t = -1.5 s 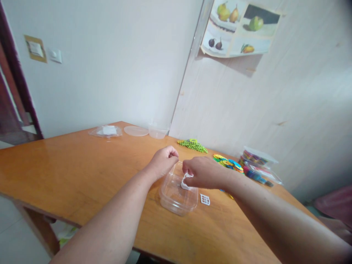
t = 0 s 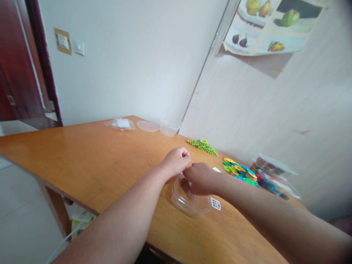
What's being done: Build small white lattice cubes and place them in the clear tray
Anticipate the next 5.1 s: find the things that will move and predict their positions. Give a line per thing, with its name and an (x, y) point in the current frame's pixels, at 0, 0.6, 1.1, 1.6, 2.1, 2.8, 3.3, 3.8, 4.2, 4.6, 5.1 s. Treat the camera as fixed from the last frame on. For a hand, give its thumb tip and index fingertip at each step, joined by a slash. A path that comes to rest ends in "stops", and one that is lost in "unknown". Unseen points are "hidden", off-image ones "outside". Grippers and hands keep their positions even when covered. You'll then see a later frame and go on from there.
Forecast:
white lattice piece: (187, 181) (186, 178) (184, 175) stops
left hand: (188, 159)/(190, 159) (185, 159)/(188, 159) (185, 158)/(187, 160) (185, 158)/(187, 160) (185, 158)/(186, 159) (186, 156)/(188, 157) (191, 155)/(190, 158) (186, 150)/(186, 154) (185, 153)/(184, 157) (185, 156)/(184, 159) (184, 161)/(184, 161)
right hand: (187, 187)/(189, 181) (184, 183)/(186, 174) (184, 180)/(184, 172) (185, 178)/(186, 171) (184, 176)/(188, 171) (188, 167)/(192, 168) (195, 157)/(195, 160) (192, 169)/(193, 165) (192, 173)/(192, 169) (198, 183)/(194, 186) (199, 182)/(194, 184)

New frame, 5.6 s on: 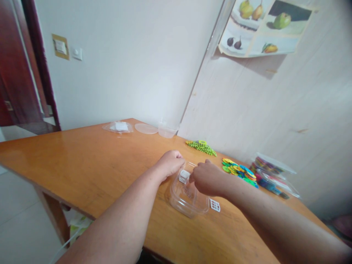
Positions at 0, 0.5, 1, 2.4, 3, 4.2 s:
white lattice piece: (215, 205) (215, 205) (215, 205) (215, 205) (214, 204) (228, 184)
left hand: (182, 164)/(183, 164) (182, 164)/(183, 164) (182, 163)/(183, 164) (182, 162)/(182, 164) (185, 158)/(181, 160) (207, 166)/(202, 167)
right hand: (197, 183)/(192, 184) (194, 185)/(186, 188) (197, 180)/(194, 185) (227, 181)/(222, 181) (216, 208)/(218, 204) (236, 183)/(227, 173)

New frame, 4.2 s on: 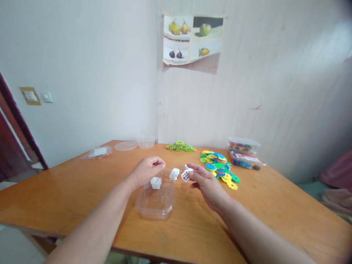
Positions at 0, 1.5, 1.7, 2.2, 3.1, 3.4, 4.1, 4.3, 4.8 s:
white lattice piece: (186, 175) (182, 174) (184, 173) (182, 175) (171, 177) (157, 179) stops
left hand: (166, 166)/(166, 167) (181, 173)/(180, 171) (182, 173)/(179, 174) (180, 173)/(179, 175) (145, 160)/(147, 165) (148, 163)/(150, 169) (151, 165)/(151, 174) stops
right hand: (190, 173)/(188, 167) (187, 179)/(183, 180) (190, 176)/(185, 177) (185, 183)/(187, 174) (175, 181)/(174, 176) (163, 181)/(162, 176) (157, 184)/(161, 179) (156, 183)/(161, 179) (165, 168)/(168, 170)

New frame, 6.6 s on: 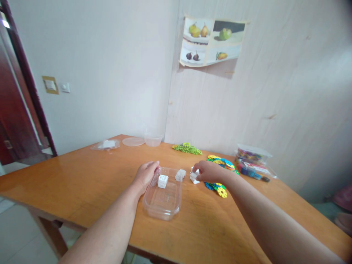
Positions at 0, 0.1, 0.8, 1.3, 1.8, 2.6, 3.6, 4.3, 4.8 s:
white lattice piece: (194, 175) (193, 175) (172, 171) (161, 183) (159, 197) stops
white lattice piece: hidden hidden hidden hidden hidden hidden (193, 175) (184, 163) (165, 162)
left hand: (159, 163)/(159, 170) (159, 163)/(159, 170) (159, 162)/(158, 171) (159, 163)/(160, 171) (159, 163)/(159, 171) (160, 163)/(159, 171) (161, 163)/(159, 171) (161, 162)/(161, 168) (163, 163)/(168, 165)
right hand: (199, 179)/(193, 172) (199, 179)/(194, 172) (174, 178)/(173, 171) (168, 184)/(165, 181) (167, 195)/(164, 192) (165, 196)/(167, 194) (199, 179)/(192, 174) (186, 169)/(185, 164) (166, 168)/(167, 162)

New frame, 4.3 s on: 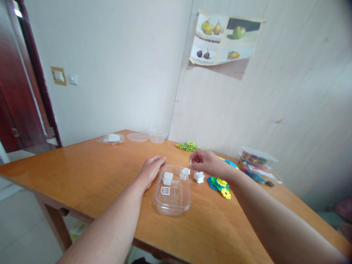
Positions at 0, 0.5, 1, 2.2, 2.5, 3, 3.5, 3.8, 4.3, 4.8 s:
white lattice piece: (190, 161) (172, 159) (170, 162) (169, 160) (169, 158) (171, 160) (166, 191) stops
left hand: (167, 159)/(166, 164) (170, 159)/(174, 162) (168, 161)/(170, 161) (166, 157)/(170, 162) (167, 157)/(169, 161) (167, 156)/(171, 160) (165, 154)/(168, 159) (165, 154)/(168, 159) (167, 156)/(169, 161) (169, 166)/(168, 165)
right hand: (193, 167)/(191, 163) (173, 165)/(173, 159) (173, 167)/(175, 163) (173, 161)/(174, 164) (171, 160)/(174, 158) (172, 164)/(174, 160) (170, 194)/(169, 187) (169, 195)/(171, 191) (180, 177)/(179, 176) (205, 173)/(205, 172)

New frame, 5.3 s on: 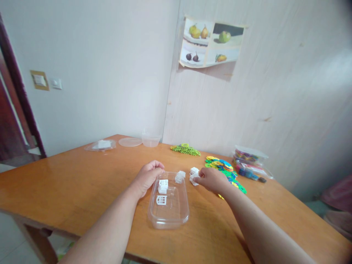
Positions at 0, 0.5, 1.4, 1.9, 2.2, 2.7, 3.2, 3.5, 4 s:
white lattice piece: (194, 177) (182, 167) (166, 170) (168, 166) (165, 169) (165, 173) (161, 199) stops
left hand: (165, 171)/(164, 169) (168, 165)/(169, 168) (165, 165)/(168, 166) (167, 165)/(168, 167) (164, 167)/(164, 164) (163, 165)/(162, 162) (163, 164)/(162, 166) stops
right hand: (196, 179)/(202, 180) (184, 172)/(188, 169) (169, 174)/(168, 168) (173, 169)/(172, 170) (169, 175)/(169, 171) (169, 178)/(169, 172) (168, 199)/(167, 196) (168, 199)/(166, 194) (171, 200)/(168, 201)

